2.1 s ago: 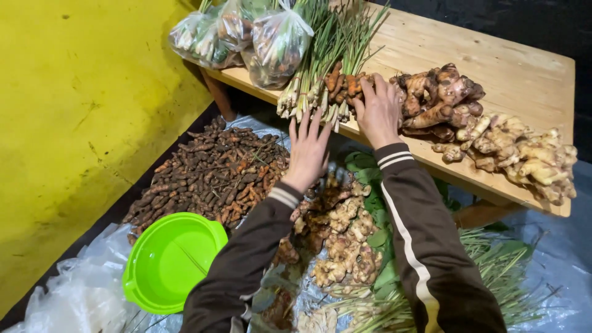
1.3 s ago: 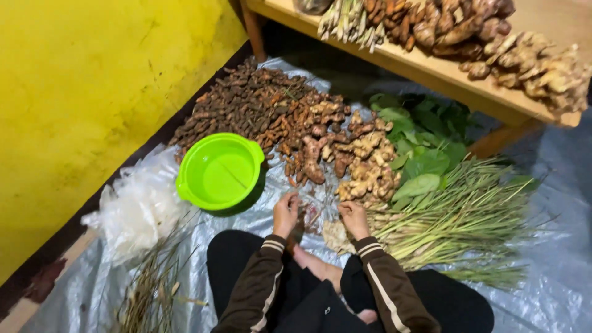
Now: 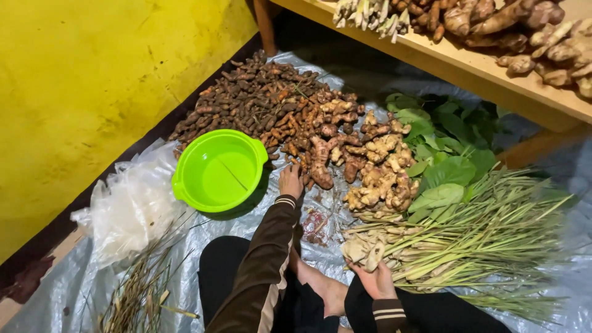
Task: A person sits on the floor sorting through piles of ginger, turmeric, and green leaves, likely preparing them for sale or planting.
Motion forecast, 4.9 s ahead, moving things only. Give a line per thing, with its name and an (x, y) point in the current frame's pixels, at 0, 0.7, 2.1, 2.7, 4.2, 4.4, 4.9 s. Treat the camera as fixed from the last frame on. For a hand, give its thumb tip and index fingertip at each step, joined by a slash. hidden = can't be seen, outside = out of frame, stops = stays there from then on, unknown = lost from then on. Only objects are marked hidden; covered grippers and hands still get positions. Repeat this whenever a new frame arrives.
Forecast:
stained cream cloth: (363, 252) (356, 233) (338, 237) (336, 238) (339, 243) (345, 243) (332, 243)
orange-brown turmeric piece: hidden (328, 221) (325, 237) (326, 236) (329, 236) (328, 229) (320, 226)
left hand: (301, 177)/(299, 165) (327, 225)/(324, 213) (334, 248)/(333, 237) (326, 237)/(327, 229) (328, 240)/(331, 237) (323, 234)/(326, 228) (320, 231)/(320, 229)
right hand: (374, 256)/(363, 244) (361, 238)/(358, 230) (338, 238)/(341, 233) (331, 238)/(339, 223) (346, 228)/(343, 231) (360, 230)/(356, 227) (324, 237)/(329, 233)

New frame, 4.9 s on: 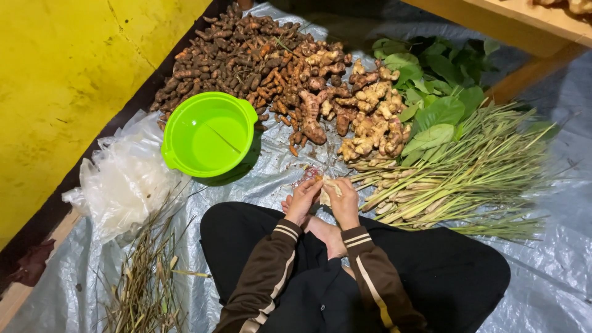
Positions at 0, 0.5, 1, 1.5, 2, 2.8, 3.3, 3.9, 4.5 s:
stained cream cloth: (330, 191) (343, 188) (347, 190) (336, 182) (340, 184) (337, 181) (344, 183) (334, 181) (344, 178)
slender orange turmeric piece: (293, 150) (293, 150) (296, 150) (314, 184) (333, 181) (328, 173) (329, 172) (334, 158) (327, 174)
left hand: (319, 184)/(318, 182) (303, 160)/(301, 165) (295, 154)/(291, 155) (327, 188)/(325, 181) (324, 184)/(325, 178) (328, 179)/(326, 174) (327, 182)/(324, 176) (326, 165)/(330, 164) (327, 182)/(324, 177)
right hand: (323, 186)/(326, 182) (348, 178)/(348, 176) (351, 181)/(352, 174) (331, 178)/(335, 174) (344, 177)/(341, 176) (343, 185)/(349, 169) (344, 185)/(348, 174) (327, 200)/(325, 191) (367, 185)/(353, 170)

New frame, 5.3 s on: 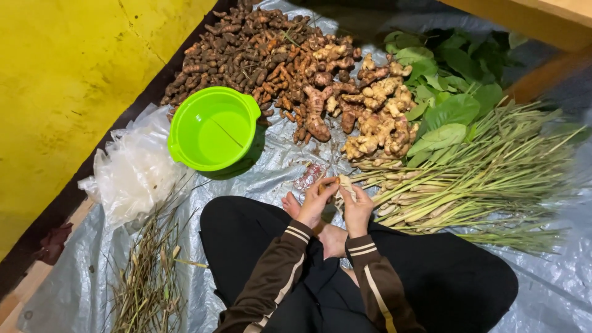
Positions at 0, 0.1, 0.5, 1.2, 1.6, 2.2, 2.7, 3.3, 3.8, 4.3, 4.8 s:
slender orange turmeric piece: (334, 182) (333, 183) (318, 178) hidden hidden hidden hidden hidden hidden hidden hidden
thick dark turmeric piece: (299, 135) (299, 135) (299, 135) hidden hidden (302, 154) (320, 185) (325, 188) (324, 183) (326, 189) (325, 182)
left hand: (338, 187)/(336, 180) (337, 187)/(335, 182) (312, 166)/(318, 180) (307, 149)/(303, 143) (306, 150)/(301, 140) (302, 160)/(299, 150) (333, 186)/(332, 183) (337, 197)/(332, 185) (325, 180)/(328, 178) (331, 188)/(332, 190) (327, 181)/(329, 176)
right hand: (342, 188)/(346, 185) (340, 188)/(344, 186) (349, 185)/(349, 181) (352, 187)/(351, 181) (348, 188)/(346, 184) (355, 188)/(350, 182) (336, 187)/(346, 175) (347, 186)/(346, 181) (349, 180)/(345, 171) (340, 182)/(341, 177) (336, 186)/(337, 179)

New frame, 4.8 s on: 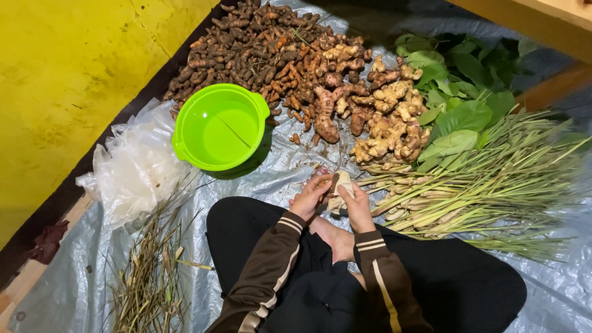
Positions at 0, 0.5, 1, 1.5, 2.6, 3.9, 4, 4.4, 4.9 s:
stained cream cloth: (341, 189) (341, 189) (351, 193) (355, 197) (346, 186) (346, 182) (339, 183) (328, 186) (315, 171)
long brown turmeric piece: (315, 139) (315, 139) (315, 139) (313, 140) (313, 149) (324, 176) (321, 174) (316, 170) (285, 162)
left hand: (332, 181)/(333, 176) (332, 185)/(330, 183) (325, 160)/(316, 163) (315, 144)/(309, 147) (312, 157)/(306, 159) (330, 183)/(327, 180) (327, 179)/(323, 178) (323, 176)/(319, 178) (296, 162)/(295, 172)
right hand: (341, 186)/(342, 179) (332, 189)/(338, 190) (354, 186)/(355, 184) (359, 189)/(359, 186) (365, 183)/(359, 179) (368, 173)/(352, 172) (351, 180)/(350, 175) (322, 188)/(328, 182) (309, 158)/(313, 162)

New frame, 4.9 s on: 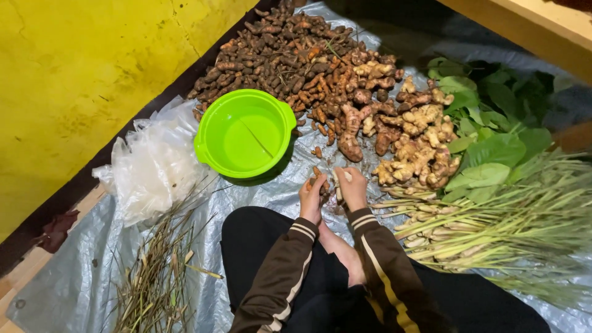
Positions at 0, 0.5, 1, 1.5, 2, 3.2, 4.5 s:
stained cream cloth: (340, 183) (338, 182) (335, 181) (333, 180) (344, 201) (365, 197) (408, 212)
long brown turmeric piece: (317, 173) (308, 169) (305, 175) (307, 173) (329, 180) (346, 195) (386, 235)
small stubby turmeric piece: (317, 153) (315, 157) (325, 164) (335, 161) (342, 184) hidden hidden
left hand: (325, 173)/(322, 183) (318, 169)/(317, 178) (312, 173)/(310, 178) (315, 171)/(314, 176) (343, 187)/(336, 179) (362, 201)/(353, 192) (402, 231)/(390, 224)
right hand: (336, 169)/(339, 173) (318, 174)/(310, 159) (324, 177)/(323, 166) (330, 165)/(334, 157) (347, 188)/(350, 179) (377, 199)/(377, 191) (414, 223)/(421, 214)

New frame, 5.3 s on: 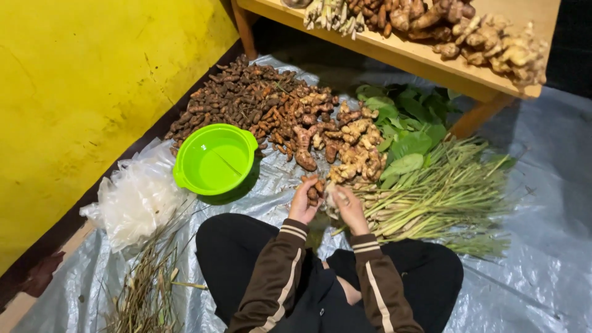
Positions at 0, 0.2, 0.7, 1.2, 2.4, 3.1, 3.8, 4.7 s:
left hand: (314, 174)/(319, 185) (318, 180)/(317, 178) (328, 168)/(325, 165) (346, 137)/(340, 126) (347, 46)/(340, 53) (349, 43)/(354, 21) (353, 73)/(354, 60) (349, 92)/(350, 80)
right hand: (332, 193)/(336, 186) (329, 183)/(330, 172) (320, 169)/(322, 158) (342, 136)/(343, 135) (364, 90)/(364, 90) (375, 27)/(384, 14) (386, 29)/(391, 14) (386, 33)/(388, 21)

